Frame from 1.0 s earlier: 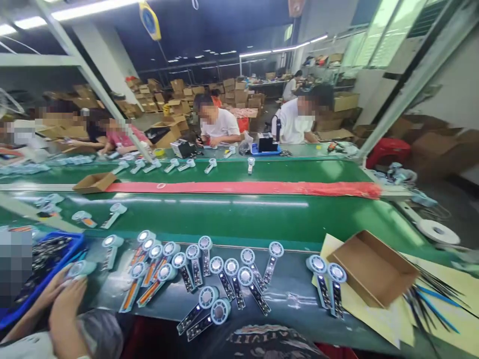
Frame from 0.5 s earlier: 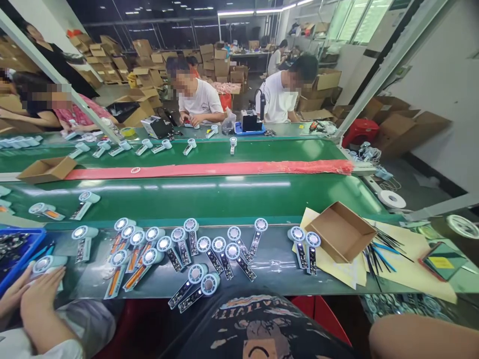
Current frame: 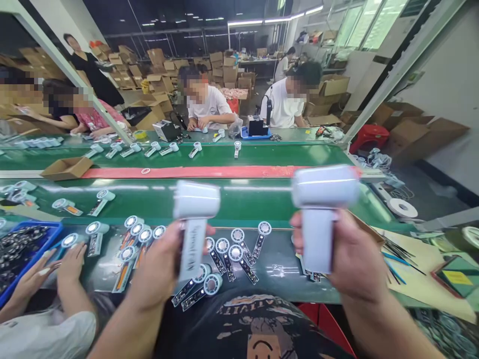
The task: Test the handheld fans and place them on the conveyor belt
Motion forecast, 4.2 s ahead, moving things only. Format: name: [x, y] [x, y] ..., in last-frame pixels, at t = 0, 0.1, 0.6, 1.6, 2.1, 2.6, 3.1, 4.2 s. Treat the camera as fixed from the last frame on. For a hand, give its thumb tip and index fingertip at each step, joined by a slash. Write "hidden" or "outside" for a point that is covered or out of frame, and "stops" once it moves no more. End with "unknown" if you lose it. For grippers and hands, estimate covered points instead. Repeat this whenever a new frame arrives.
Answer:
light blue handheld fan: [195, 221] [221, 215] [236, 216] [238, 220] [237, 223] [237, 222] [234, 215] [269, 169]
light blue handheld fan: [322, 210] [284, 209] [263, 208] [264, 212] [263, 216] [263, 215] [256, 213] [277, 170]
left hand: [185, 227]/[203, 231] [219, 225]/[224, 217] [244, 233]/[240, 215] [244, 231]/[239, 223] [243, 234]/[238, 228] [246, 242]/[240, 226] [249, 230]/[238, 218] unknown
right hand: [308, 212]/[289, 211] [289, 218]/[282, 209] [255, 229]/[263, 209] [261, 225]/[266, 215] [260, 229]/[266, 219] [259, 235]/[263, 217] [247, 246]/[253, 213] [267, 173]/[277, 169]

